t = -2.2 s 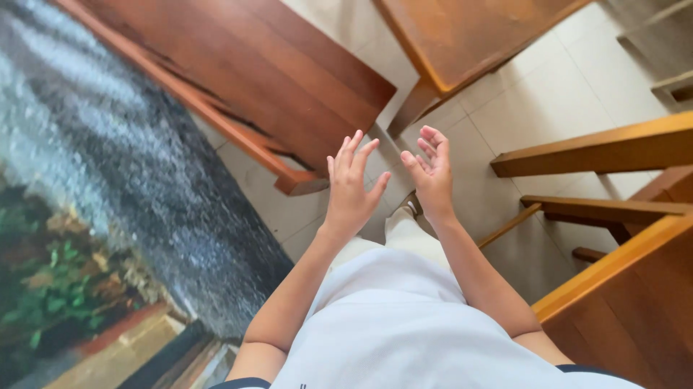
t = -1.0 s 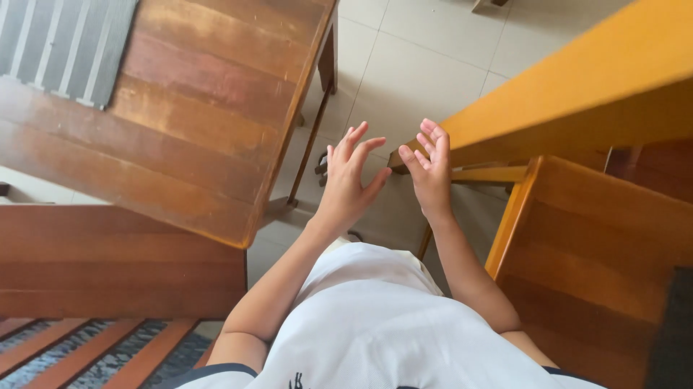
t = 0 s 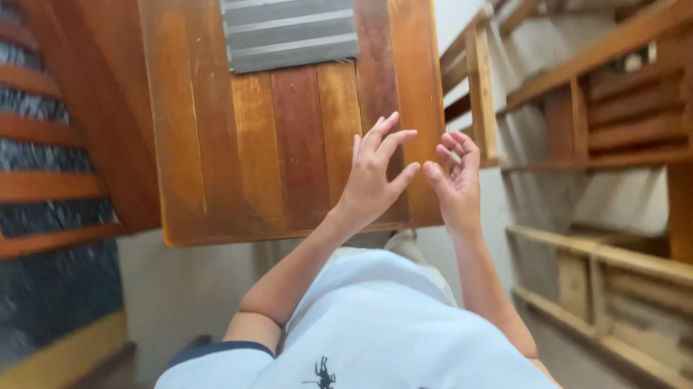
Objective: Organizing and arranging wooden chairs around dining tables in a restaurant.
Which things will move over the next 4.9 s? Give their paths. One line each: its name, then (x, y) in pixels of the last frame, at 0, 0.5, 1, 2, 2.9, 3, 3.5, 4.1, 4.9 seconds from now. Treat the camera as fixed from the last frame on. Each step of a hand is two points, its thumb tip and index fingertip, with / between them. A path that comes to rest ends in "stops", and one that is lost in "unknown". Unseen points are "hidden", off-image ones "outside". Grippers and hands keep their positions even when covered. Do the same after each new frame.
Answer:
left hand: (417, 168)/(412, 136) (415, 202)/(389, 187) (476, 293)/(445, 297) (631, 102)/(571, 124) outside outside outside outside outside
right hand: (431, 166)/(456, 135) (427, 175)/(419, 137) (475, 271)/(446, 240) (609, 77)/(564, 40) outside outside outside outside outside

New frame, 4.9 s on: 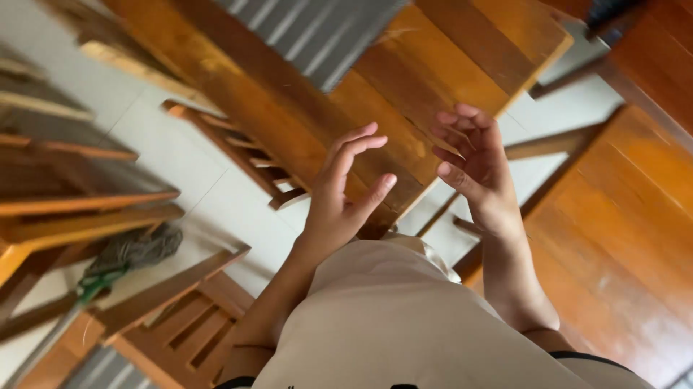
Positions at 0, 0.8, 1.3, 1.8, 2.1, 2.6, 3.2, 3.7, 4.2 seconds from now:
left hand: (394, 179)/(384, 140) (450, 64)/(425, 35) (482, 37)/(456, 12) outside outside outside outside outside outside
right hand: (438, 166)/(459, 105) (473, 32)/outside (489, 25)/outside outside outside outside outside outside outside

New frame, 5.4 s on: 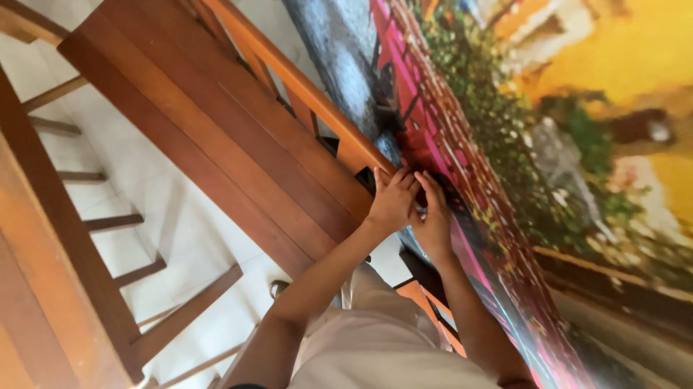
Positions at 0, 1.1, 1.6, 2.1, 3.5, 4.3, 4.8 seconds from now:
reddish wooden bench with slatted back: (227, 124) (230, 194) (206, 235) (170, 274) (126, 252) (169, 208) (164, 197)
left hand: (421, 215)/(420, 177) (398, 255)/(401, 226) (341, 318)/(352, 288) (309, 347)/(313, 318) (193, 295)/(135, 273) (235, 251)/(194, 219) (228, 257)/(186, 227)
right hand: (413, 205)/(418, 172) (396, 233)/(407, 220) (344, 290)/(355, 284) (292, 321)/(273, 281) (234, 248)/(213, 210) (281, 221)/(276, 226) (266, 213)/(261, 216)

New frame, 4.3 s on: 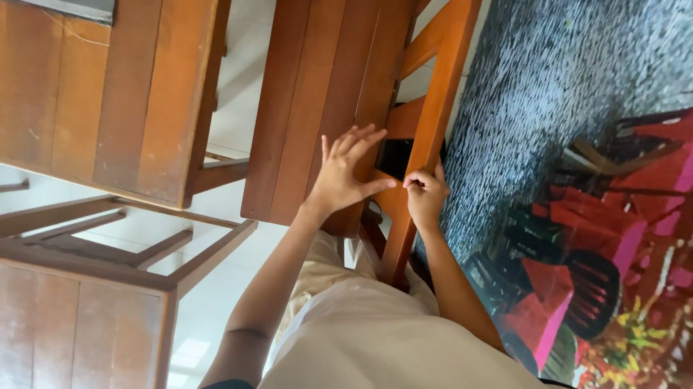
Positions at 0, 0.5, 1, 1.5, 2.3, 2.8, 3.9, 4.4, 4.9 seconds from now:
reddish wooden bench with slatted back: (352, 97) (345, 81) (340, 61) (335, 67) stops
left hand: (395, 188)/(381, 131) (387, 189)/(372, 133) (391, 172)/(371, 118) (393, 181)/(373, 122) (383, 239)/(358, 177) (233, 260)/(192, 198) (226, 190)/(235, 118) (255, 258)/(307, 222) outside/(370, 388)
right hand: (413, 181)/(409, 182) (406, 163)/(402, 164) (407, 127)/(402, 130) (389, 141)/(416, 110) (375, 198)/(400, 160) (244, 215)/(261, 166) (255, 147)/(307, 108) (302, 240)/(355, 244) (346, 385)/outside

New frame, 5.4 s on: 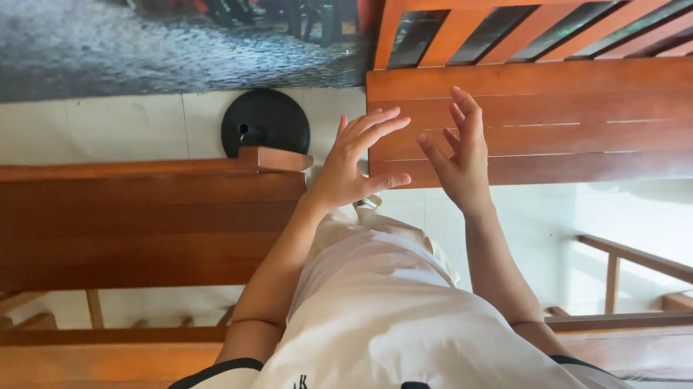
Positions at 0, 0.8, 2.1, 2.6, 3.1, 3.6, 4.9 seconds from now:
reddish wooden bench with slatted back: (536, 103) (536, 103) (520, 171) (512, 215) (495, 213) stops
left hand: (411, 185)/(407, 124) (400, 3)/outside (401, 128)/(410, 99) (401, 234)/(422, 201) (445, 243)/(462, 219) (469, 214)/(494, 185) outside
right hand: (419, 138)/(454, 92) (403, 5)/outside (416, 108)/(451, 115) (424, 202)/(451, 197) (447, 224)/(486, 234) (471, 223)/(509, 235) (688, 92)/outside

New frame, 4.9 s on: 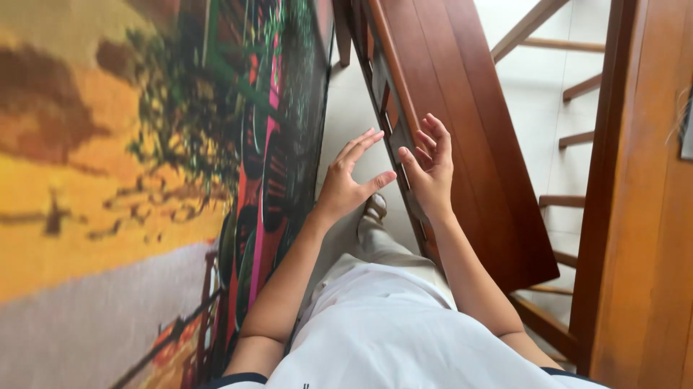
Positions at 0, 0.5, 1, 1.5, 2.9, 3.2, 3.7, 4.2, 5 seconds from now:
reddish wooden bench with slatted back: (460, 140) (460, 140) (460, 140) (460, 140) (460, 140) (460, 140) outside outside outside
left hand: (394, 176)/(381, 134) (409, 49)/(396, 12) outside outside outside outside outside outside outside
right hand: (400, 152)/(429, 120) (419, 36)/(453, 2) outside outside outside outside outside outside outside

